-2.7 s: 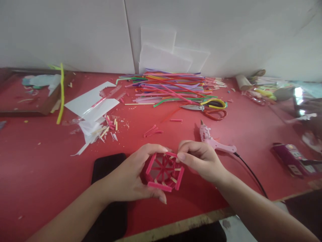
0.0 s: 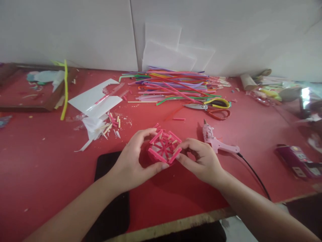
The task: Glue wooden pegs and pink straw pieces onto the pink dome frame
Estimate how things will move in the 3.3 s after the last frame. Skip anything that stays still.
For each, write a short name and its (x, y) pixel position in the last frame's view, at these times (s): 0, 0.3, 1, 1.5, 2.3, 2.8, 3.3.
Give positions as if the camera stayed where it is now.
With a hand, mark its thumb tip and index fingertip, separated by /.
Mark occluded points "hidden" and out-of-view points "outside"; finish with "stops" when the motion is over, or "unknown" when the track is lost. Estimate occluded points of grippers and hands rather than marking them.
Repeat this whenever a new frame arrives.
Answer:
pink hot glue gun: (216, 143) (216, 143) (216, 143) (216, 143) (216, 143) (226, 134) (272, 100)
right hand: (175, 154)/(176, 156) (173, 158)/(172, 161) (172, 159)/(170, 162) (172, 161)/(171, 162) (235, 159)/(238, 138) (236, 139)/(233, 126) (227, 115)/(225, 115)

